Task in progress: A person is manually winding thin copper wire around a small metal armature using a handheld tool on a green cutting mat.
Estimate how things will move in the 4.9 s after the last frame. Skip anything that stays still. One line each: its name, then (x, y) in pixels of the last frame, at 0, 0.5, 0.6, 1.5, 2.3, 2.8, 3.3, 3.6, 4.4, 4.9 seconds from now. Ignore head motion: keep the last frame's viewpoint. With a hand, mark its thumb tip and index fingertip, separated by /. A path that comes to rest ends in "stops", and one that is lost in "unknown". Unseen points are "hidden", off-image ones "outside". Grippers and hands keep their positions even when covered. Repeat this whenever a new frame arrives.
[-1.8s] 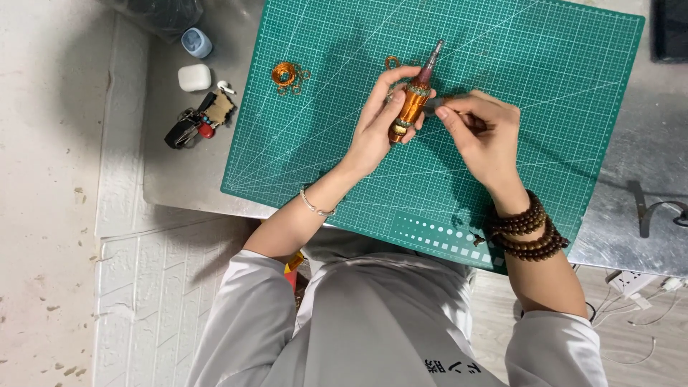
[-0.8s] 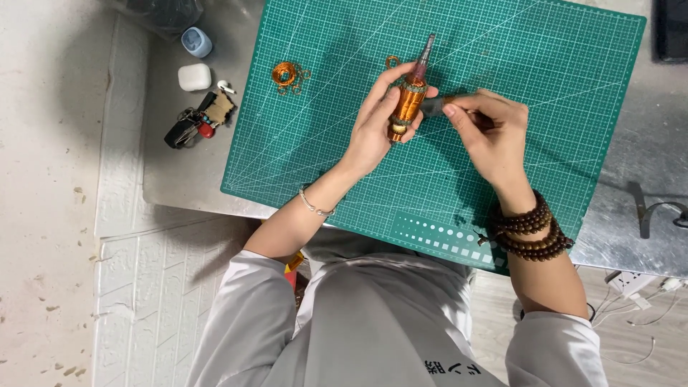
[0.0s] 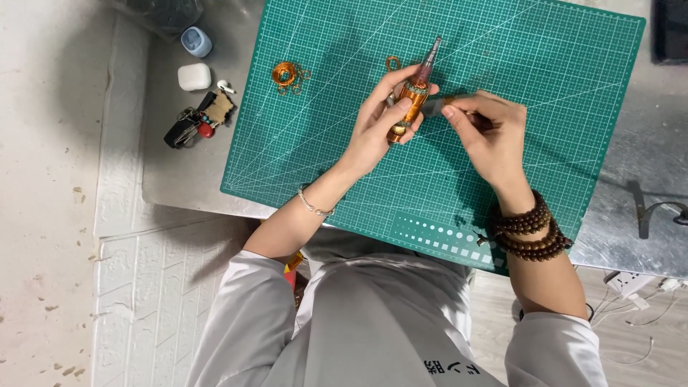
copper-wound armature on a pointed shaft: (414, 99) (416, 103) (417, 102) (422, 105) (426, 107) (427, 107) (428, 105) (427, 106) (424, 111) (429, 105)
left hand: (409, 100)/(420, 69) (404, 100)/(426, 72) (406, 100)/(428, 72) (412, 99)/(432, 83) (415, 102)/(432, 87) (420, 109)/(435, 90) (425, 114)/(436, 93) (425, 113)/(439, 95) (412, 101)/(437, 90) (421, 110)/(439, 87)
right hand: (444, 108)/(443, 106) (442, 108)/(443, 107) (444, 107)/(444, 108) (438, 111)/(438, 113) (432, 115)/(432, 122) (432, 111)/(434, 121) (432, 116)/(433, 125) (436, 109)/(437, 120) (432, 117)/(433, 128) (431, 115)/(432, 127)

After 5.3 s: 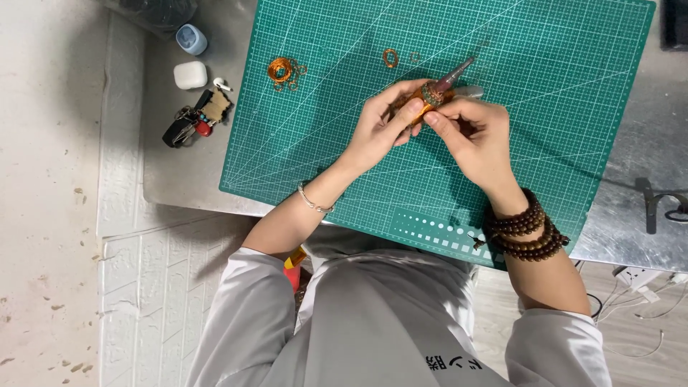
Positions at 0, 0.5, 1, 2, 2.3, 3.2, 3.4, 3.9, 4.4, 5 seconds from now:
left hand: (418, 105)/(432, 84) (413, 100)/(431, 88) (419, 102)/(437, 88) (411, 103)/(434, 88) (416, 103)/(432, 82) (406, 92)/(426, 96) (421, 109)/(428, 90) (409, 96)/(427, 85) (406, 93)/(425, 90) (417, 107)/(431, 93)

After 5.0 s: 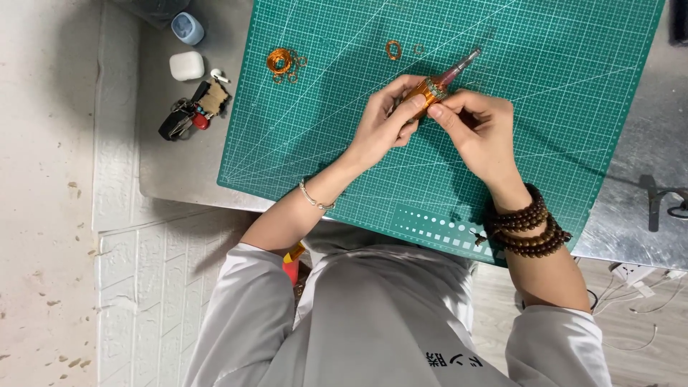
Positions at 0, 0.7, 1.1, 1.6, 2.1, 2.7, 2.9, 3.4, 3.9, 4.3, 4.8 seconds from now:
left hand: (422, 101)/(437, 87) (416, 95)/(435, 92) (418, 99)/(437, 99) (421, 103)/(436, 107) (429, 112)/(440, 100) (437, 114)/(434, 98) (435, 113)/(431, 94) (435, 121)/(429, 89) stops
right hand: (427, 101)/(430, 119) (423, 105)/(428, 122) (423, 105)/(429, 124) (426, 112)/(433, 129) (429, 106)/(433, 124) (461, 97)/(451, 92) (449, 98)/(477, 56) (432, 108)/(440, 74) (430, 112)/(442, 84) stops

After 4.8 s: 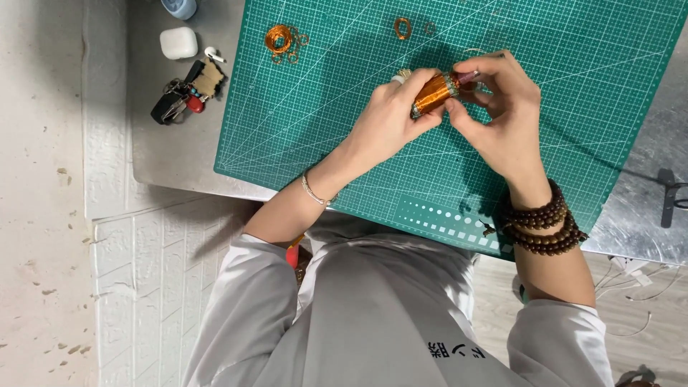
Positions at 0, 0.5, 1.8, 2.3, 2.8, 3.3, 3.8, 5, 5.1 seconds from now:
copper-wound armature on a pointed shaft: (435, 92) (436, 90) (435, 84) (442, 80) stops
left hand: (442, 109)/(440, 78) (442, 110)/(437, 72) (432, 82)/(452, 68) (435, 82)/(452, 60) (433, 85)/(451, 63) (425, 77)/(451, 61) (436, 93)/(452, 67) (433, 80)/(463, 65) (435, 80)/(456, 59)
right hand: (448, 97)/(457, 72) (442, 98)/(457, 72) (449, 91)/(451, 95) (454, 88)/(457, 94) (454, 86)/(459, 92) (451, 90)/(456, 93) (447, 91)/(453, 96) (450, 91)/(453, 99) (440, 89)/(445, 99)

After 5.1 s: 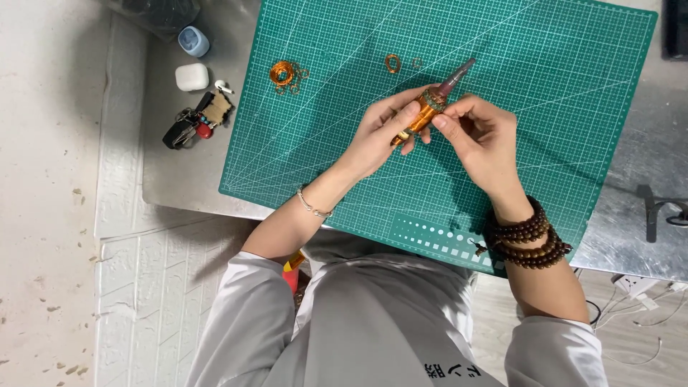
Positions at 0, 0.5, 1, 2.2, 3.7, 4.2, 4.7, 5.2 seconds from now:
copper-wound armature on a pointed shaft: (427, 110) (424, 109) (424, 109) (424, 111) (408, 111) (250, 163) (275, 155) (414, 104)
left hand: (418, 106)/(438, 88) (413, 105)/(434, 91) (416, 110)/(437, 90) (415, 104)/(437, 95) (400, 107)/(416, 95) (238, 163)/(255, 146) (260, 147)/(280, 138) (405, 99)/(424, 91)
right hand: (423, 113)/(428, 122) (435, 110)/(437, 122) (432, 114)/(436, 123) (432, 112)/(435, 125) (412, 114)/(415, 124) (277, 162)/(276, 160) (318, 138)/(312, 134) (465, 101)/(461, 106)

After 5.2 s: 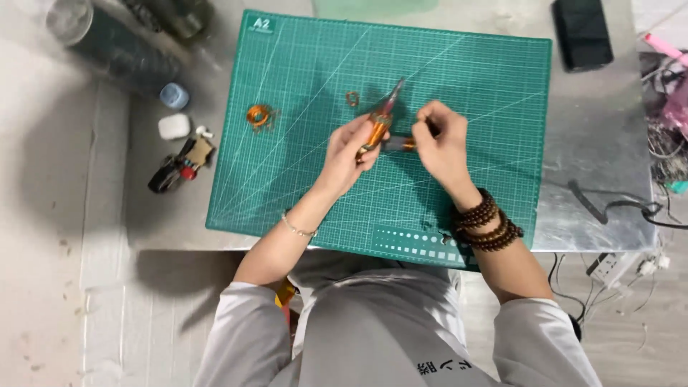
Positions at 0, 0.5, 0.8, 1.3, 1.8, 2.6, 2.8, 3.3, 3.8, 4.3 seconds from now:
copper-wound armature on a pointed shaft: (378, 127) (370, 116) (348, 108) (331, 97) (358, 106) (387, 122) stops
gray tube spool of copper wire: (401, 143) (408, 142) (429, 138) (441, 137) stops
left hand: (371, 123)/(386, 117) (362, 110)/(384, 101) (340, 98)/(362, 91) (319, 89)/(343, 83) (354, 108)/(367, 95) (383, 122)/(395, 112) (380, 122)/(395, 116) (380, 119)/(398, 113) (382, 122)/(398, 113) (379, 119)/(396, 104)
right hand: (419, 123)/(416, 127) (456, 117)/(451, 122) (469, 111)/(464, 115) (499, 103)/(495, 107) (471, 101)/(482, 67) (402, 123)/(399, 130) (401, 123)/(401, 126) (398, 123)/(400, 132) stops

